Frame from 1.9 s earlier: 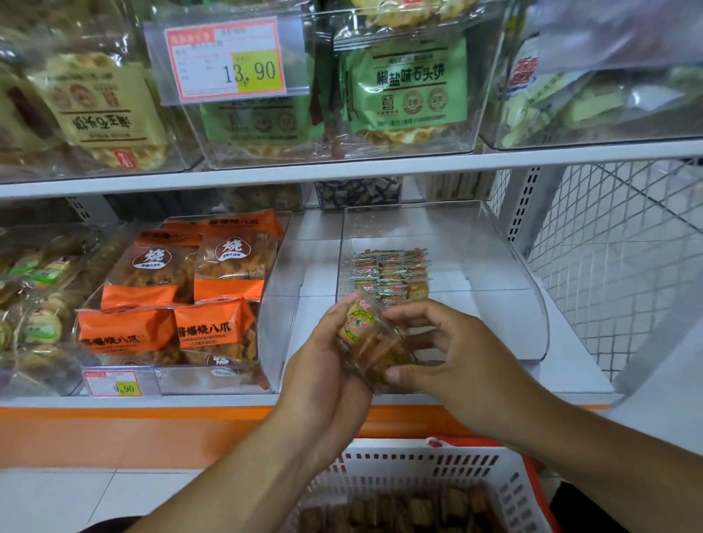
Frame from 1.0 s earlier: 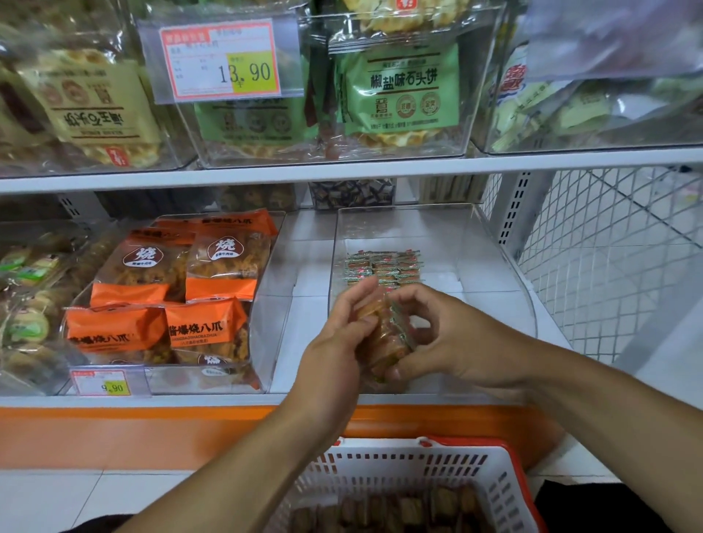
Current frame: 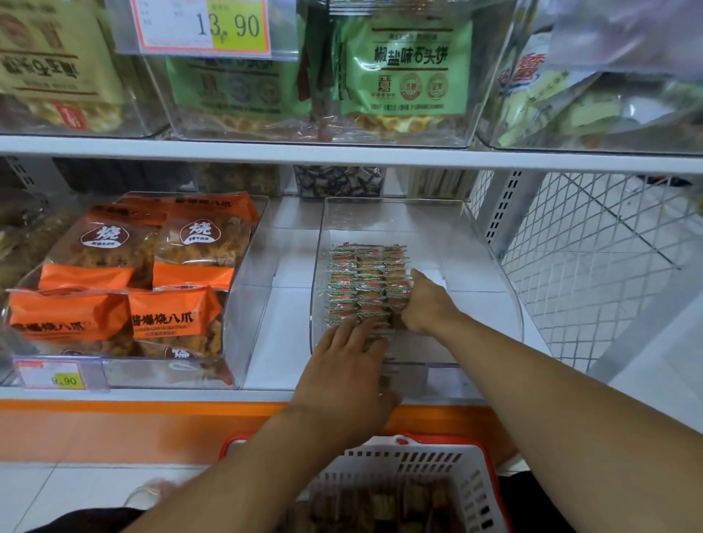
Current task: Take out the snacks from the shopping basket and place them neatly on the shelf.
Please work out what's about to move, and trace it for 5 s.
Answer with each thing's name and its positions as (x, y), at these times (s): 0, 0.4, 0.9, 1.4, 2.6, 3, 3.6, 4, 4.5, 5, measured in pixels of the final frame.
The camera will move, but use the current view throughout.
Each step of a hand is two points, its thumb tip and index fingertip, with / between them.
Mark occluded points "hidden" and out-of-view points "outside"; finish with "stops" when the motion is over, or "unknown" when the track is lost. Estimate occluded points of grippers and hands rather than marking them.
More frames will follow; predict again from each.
bunch of small wrapped snacks: hidden hidden hidden outside (345, 531) (357, 388) (377, 290) (386, 280) (391, 292) (384, 300)
small wrapped snack packet: hidden hidden hidden hidden (339, 496) (347, 347) (372, 257) (394, 247) (404, 247) (429, 227)
left hand: (406, 385)/(392, 331) (391, 380)/(395, 321) outside outside (353, 531)/(357, 518) (369, 375)/(375, 352) (381, 268)/(382, 267) (388, 261)/(389, 257) (404, 285)/(406, 273) (388, 284)/(387, 266)
right hand: (408, 314)/(411, 273) (402, 302)/(405, 262) outside outside (359, 528)/(353, 504) (358, 387)/(369, 353) (378, 282)/(376, 247) (394, 260)/(388, 239) (400, 260)/(398, 240) (425, 236)/(416, 214)

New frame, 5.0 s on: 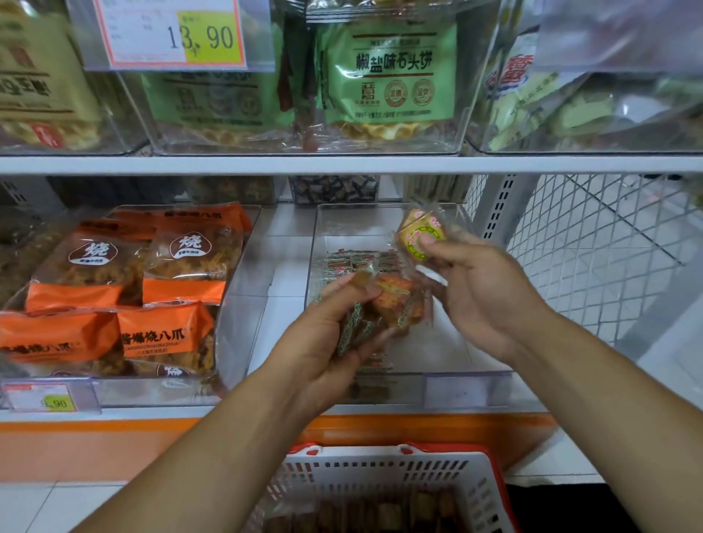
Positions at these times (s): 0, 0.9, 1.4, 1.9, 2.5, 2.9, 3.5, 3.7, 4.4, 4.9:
bunch of small wrapped snacks: (379, 310) (381, 346) (373, 335) (371, 323) (342, 305) (332, 298) (337, 305) (348, 318) (349, 322) (360, 329)
small wrapped snack packet: (395, 299) (403, 344) (402, 321) (407, 297) (388, 293) (393, 306) (433, 314) (420, 335) hidden hidden
left hand: (382, 294)/(381, 274) (394, 336)/(389, 313) (384, 309)/(378, 297) (386, 301)/(394, 290) (356, 298)/(354, 270) (361, 305)/(346, 267) (365, 310)/(348, 277) (375, 321)/(360, 292) (345, 274)/(381, 290) (387, 323)/(405, 311)
right hand: (418, 243)/(409, 221) (385, 321)/(403, 288) (394, 342)/(378, 325) (388, 311)/(391, 275) (393, 304)/(400, 260) (402, 322)/(376, 303) (428, 343)/(425, 309) (422, 355)/(411, 333) (375, 289)/(364, 251) (381, 303)/(383, 288)

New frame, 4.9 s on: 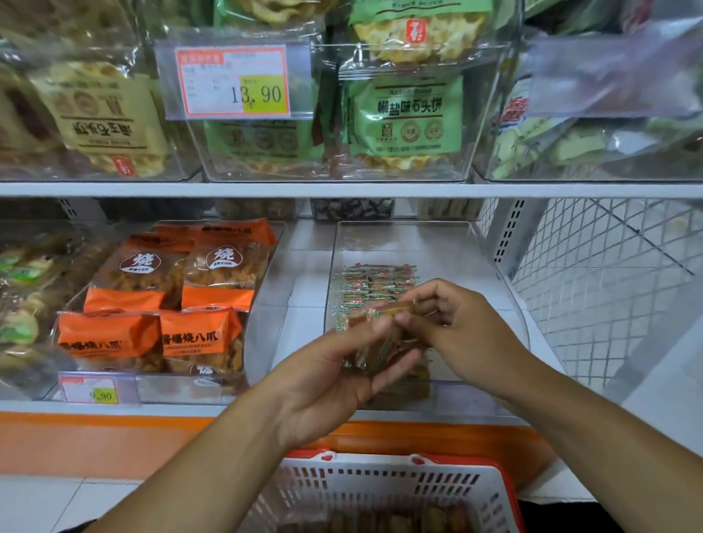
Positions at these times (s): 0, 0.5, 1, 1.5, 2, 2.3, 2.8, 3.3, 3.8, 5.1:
bunch of small wrapped snacks: (376, 335) (353, 321) (350, 326) (340, 327) (353, 318) (356, 319) (347, 328) (347, 337) (347, 339) (378, 331)
small wrapped snack packet: hidden (418, 291) (396, 319) (395, 305) (429, 289) (430, 295) (404, 320) (429, 312) (429, 354) hidden
left hand: (401, 328)/(417, 320) (352, 291)/(388, 311) (393, 319)/(385, 312) (373, 331)/(372, 318) (363, 327)/(353, 302) (363, 326)/(356, 304) (390, 336)/(368, 306) (386, 350)/(372, 326) (385, 345)/(371, 324) (339, 313)/(386, 323)
right hand: (395, 313)/(397, 299) (429, 278)/(418, 261) (388, 334)/(385, 287) (399, 313)/(390, 286) (422, 302)/(427, 285) (424, 307)/(418, 273) (402, 326)/(394, 303) (430, 320)/(423, 305) (441, 372)/(419, 361) (388, 353)/(390, 302)

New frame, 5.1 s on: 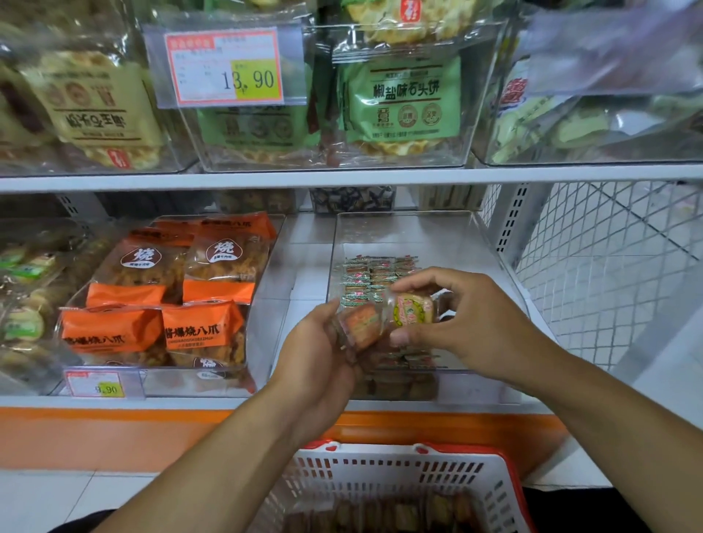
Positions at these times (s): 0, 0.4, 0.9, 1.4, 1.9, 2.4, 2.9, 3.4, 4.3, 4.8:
bunch of small wrapped snacks: (379, 321) (395, 298) (382, 310) (385, 314) (394, 332) (438, 277) (430, 275) (430, 270) (428, 273) (427, 275)
left hand: (340, 304)/(387, 313) (378, 333)/(371, 294) (380, 345)/(371, 310) (381, 346)/(374, 299) (379, 297)/(394, 323) (446, 356)/(432, 320) (453, 372)/(420, 329) (451, 373)/(420, 331) (404, 453)/(391, 436) outside
right hand: (390, 343)/(390, 292) (409, 318)/(397, 271) (414, 306)/(415, 272) (400, 315)/(397, 297) (403, 337)/(382, 289) (449, 289)/(441, 270) (440, 282)/(434, 263) (441, 279)/(444, 261) (422, 290)/(404, 301) outside/(379, 510)

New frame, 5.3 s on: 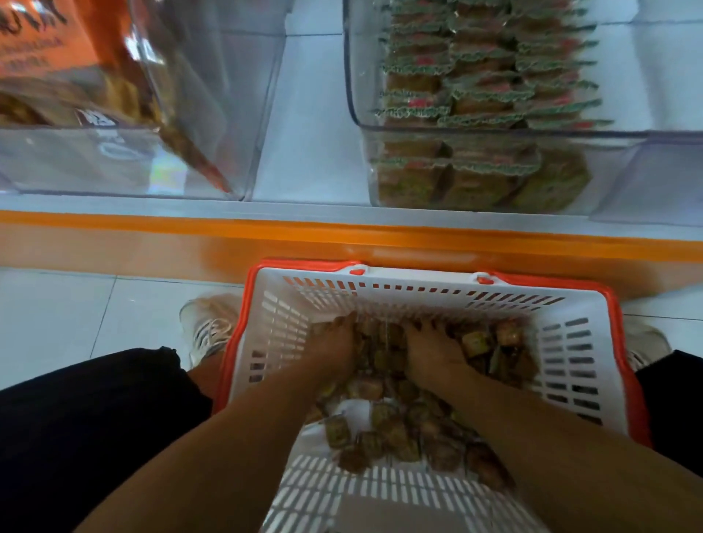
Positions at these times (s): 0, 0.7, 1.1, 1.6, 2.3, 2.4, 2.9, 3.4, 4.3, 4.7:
bunch of small wrapped snacks: (381, 349) (382, 344) (383, 345) (499, 290) hidden hidden hidden outside outside outside
left hand: (355, 350)/(352, 310) (382, 368)/(400, 340) (380, 352)/(392, 349) (424, 173)/(527, 274) unknown
right hand: (409, 362)/(402, 316) (382, 363)/(377, 327) (380, 351)/(375, 305) (490, 304)/(409, 133) unknown

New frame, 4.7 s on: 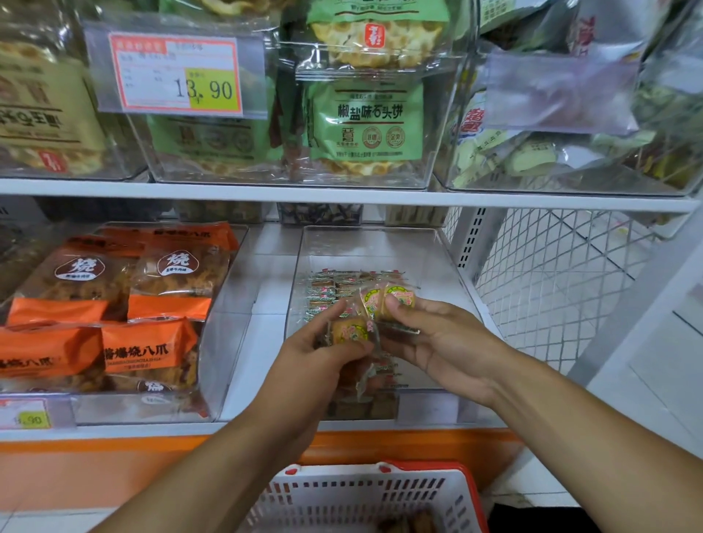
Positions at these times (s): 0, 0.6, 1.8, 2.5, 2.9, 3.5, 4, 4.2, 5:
bunch of small wrapped snacks: (354, 349) (363, 352) (365, 356) (354, 340) (344, 342) (345, 329) (347, 329) (348, 319) (338, 325)
small wrapped snack packets: (387, 302) (416, 286) (395, 296) hidden hidden hidden hidden hidden hidden
left hand: (371, 350)/(360, 301) (385, 361)/(375, 317) (384, 354)/(377, 331) (370, 333)/(358, 304) (325, 319)/(344, 304) (354, 360)/(333, 277) (335, 346)/(319, 258) (336, 359)/(313, 264) (293, 283)/(351, 296)
right hand: (387, 302)/(371, 302) (400, 308)/(406, 270) (399, 301)/(403, 273) (352, 274)/(355, 287) (368, 329)/(365, 312) (372, 336)/(350, 331) (360, 327)/(338, 336) (364, 315)/(345, 321) (339, 351)/(346, 301)

